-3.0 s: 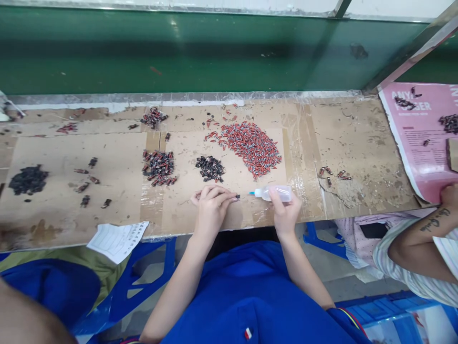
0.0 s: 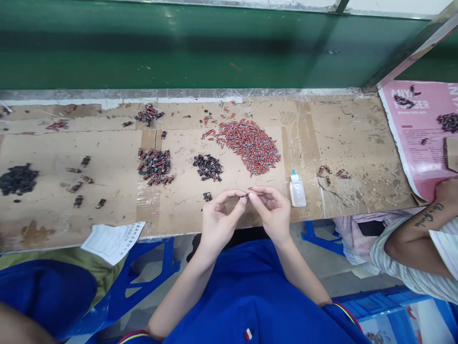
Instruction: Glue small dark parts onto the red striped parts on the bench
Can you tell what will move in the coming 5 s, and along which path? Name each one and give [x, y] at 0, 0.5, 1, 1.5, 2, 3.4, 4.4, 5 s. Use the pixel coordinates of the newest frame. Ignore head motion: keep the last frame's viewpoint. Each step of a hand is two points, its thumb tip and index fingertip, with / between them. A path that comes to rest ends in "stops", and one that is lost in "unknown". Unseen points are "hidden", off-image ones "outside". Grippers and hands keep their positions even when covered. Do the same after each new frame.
clear glue bottle with blue tip: [297, 191] [297, 191] [302, 191] [282, 196] [269, 194] [289, 190] [262, 181] [262, 181]
small dark part: [247, 195] [315, 175] [321, 173] stops
small dark part: [208, 197] [205, 195] [218, 193] [240, 196] [240, 196] [240, 195] [241, 194] [243, 198]
red striped part: [248, 195] [317, 175] hidden hidden hidden hidden hidden hidden
red striped part: hidden [251, 188] [251, 188] [251, 188] [251, 188] [251, 188] [246, 193] [244, 198]
left hand: [247, 197]/[245, 196] [215, 191]/[214, 187] [225, 192]/[227, 189] [239, 196]/[238, 194] [235, 196]/[234, 186] [235, 196]/[237, 192] [238, 197]/[242, 193] [242, 199]/[244, 198]
right hand: [250, 195]/[251, 192] [320, 180]/[318, 176] [294, 192]/[299, 186] [273, 197]/[277, 191] [260, 190]/[261, 193] [280, 190]/[288, 186] [253, 197]/[242, 194] [252, 204]/[239, 203]

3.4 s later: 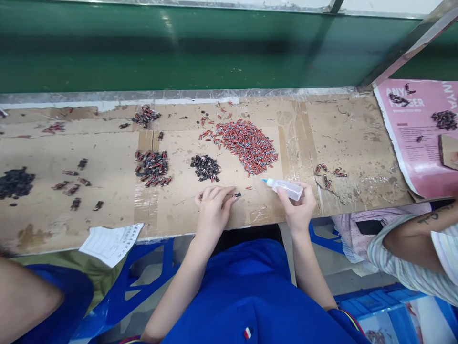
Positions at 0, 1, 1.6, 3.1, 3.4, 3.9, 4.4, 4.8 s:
clear glue bottle with blue tip: [286, 188] [258, 180] [258, 180] [262, 192] [273, 189] [281, 194] [289, 191] [262, 190]
small dark part: [238, 195] [238, 193] [241, 197] [311, 161] stops
small dark part: hidden hidden hidden hidden [206, 197] [206, 190] [233, 193] [234, 194]
red striped part: [248, 188] [243, 192] [241, 197] hidden hidden hidden hidden hidden
left hand: [233, 196]/[234, 192] [236, 196]/[240, 193] [239, 199]/[241, 197] [205, 200]/[206, 202] [204, 198]/[208, 203] [201, 194]/[208, 191] [228, 194]/[232, 193] [231, 196]/[233, 190]
right hand: [277, 189]/[285, 185] [251, 196]/[239, 193] [250, 204]/[237, 202] [257, 194]/[269, 184] [267, 193]/[273, 185] [285, 192]/[283, 189] [291, 187]/[286, 190] [259, 186]/[258, 191]

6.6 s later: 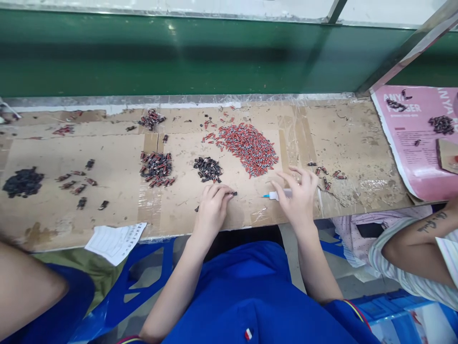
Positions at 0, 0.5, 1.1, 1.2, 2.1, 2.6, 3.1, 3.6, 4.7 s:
clear glue bottle with blue tip: [280, 195] [287, 191] [287, 191] [287, 191] [287, 191] [287, 191] [293, 196] [277, 192] [265, 195]
small dark part: [234, 193] [229, 189] [231, 187] [231, 188] [241, 194] [314, 171] hidden hidden hidden
small dark part: hidden hidden hidden hidden [210, 201] [212, 205] [229, 196] [237, 196] [238, 197]
red striped part: hidden [247, 170] [233, 185] [233, 186] [243, 194] hidden hidden hidden hidden
left hand: [230, 193]/[233, 194] [225, 192]/[229, 190] [229, 191]/[233, 187] [230, 192]/[233, 188] [243, 198]/[244, 190] [208, 202]/[219, 202] [225, 196]/[234, 198] [235, 198]/[236, 197] [235, 197]/[234, 195]
right hand: [273, 181]/[275, 175] [250, 171]/[248, 176] [236, 185]/[231, 186] [235, 186]/[231, 186] [247, 195]/[243, 191] [288, 194]/[293, 180] [284, 203]/[290, 192] [271, 190]/[271, 190] [260, 192]/[263, 200]

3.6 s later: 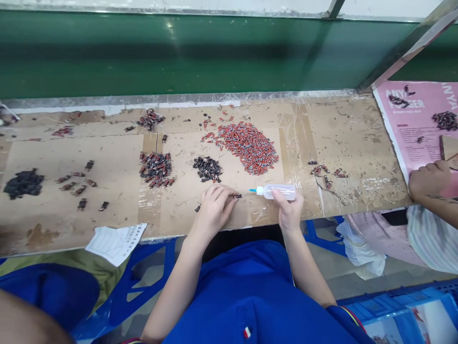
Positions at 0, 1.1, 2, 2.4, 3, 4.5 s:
clear glue bottle with blue tip: [277, 192] [266, 195] [291, 194] [288, 195] [277, 197] [273, 198]
red striped part: hidden hidden hidden hidden [242, 165] [241, 194]
left hand: [235, 198]/[236, 197] [235, 197]/[234, 195] [239, 191]/[239, 188] [245, 168]/[246, 169] [242, 168]/[244, 165] [236, 197]/[238, 195]
right hand: [271, 190]/[271, 189] [260, 192]/[264, 199] [282, 196]/[289, 190] [278, 194]/[283, 187] [265, 191]/[262, 190] [243, 195]/[239, 194]

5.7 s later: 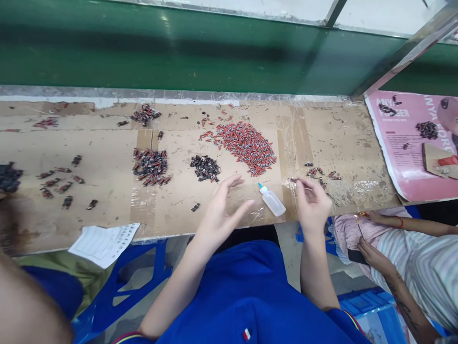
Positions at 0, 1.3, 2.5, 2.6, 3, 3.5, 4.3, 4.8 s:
clear glue bottle with blue tip: [272, 201] [280, 197] [258, 193] [258, 193] [276, 191] [286, 190] [291, 188] [291, 188]
red striped part: hidden hidden hidden hidden hidden [247, 172] [244, 194] [238, 195]
left hand: [248, 200]/[240, 179] [228, 199]/[231, 198] [232, 199]/[230, 198] [232, 199]/[230, 198] [232, 200]/[230, 198] [247, 171]/[249, 172] [234, 201]/[239, 194] [231, 197]/[234, 197]
right hand: [297, 185]/[293, 181] [271, 197]/[273, 194] [253, 191]/[255, 196] [252, 191]/[254, 196] [270, 189]/[272, 191] [276, 192]/[287, 194] [247, 196]/[243, 195] [240, 197]/[236, 197]

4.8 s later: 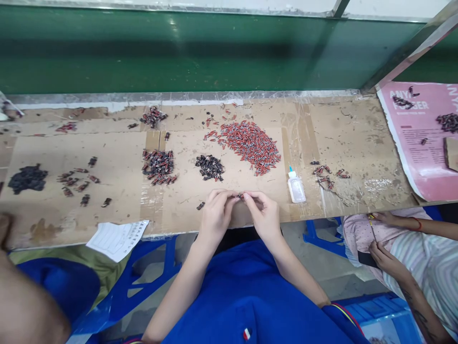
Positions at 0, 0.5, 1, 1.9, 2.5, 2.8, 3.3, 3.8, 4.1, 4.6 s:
clear glue bottle with blue tip: [296, 187] [296, 187] [296, 187] [296, 187] [296, 187] [296, 187] [296, 186] [299, 197] [268, 192] [256, 189]
small dark part: [240, 195] [243, 197] [243, 199] [244, 202] [245, 201] [259, 197] [283, 185] [307, 173] [307, 173] hidden
small dark part: [200, 205] [200, 205] [200, 205] [200, 205] [200, 205] [200, 205] [201, 202] [232, 195] stops
red striped part: [243, 194] [244, 196] [243, 198] [245, 201] [246, 200] [261, 197] hidden hidden hidden hidden
left hand: [236, 196]/[238, 197] [238, 200]/[239, 199] [238, 202]/[240, 202] [241, 206]/[241, 203] [243, 205]/[243, 202] [259, 207]/[253, 189] [202, 201]/[208, 199] [232, 198]/[232, 196] [229, 198]/[227, 187] [229, 199]/[229, 193]
right hand: [244, 196]/[240, 196] [246, 199]/[244, 197] [245, 200]/[243, 199] [247, 204]/[243, 198] [250, 204]/[243, 197] [271, 199]/[267, 191] [290, 188]/[304, 184] [297, 196]/[293, 189] [269, 186]/[265, 192] [254, 186]/[254, 189]

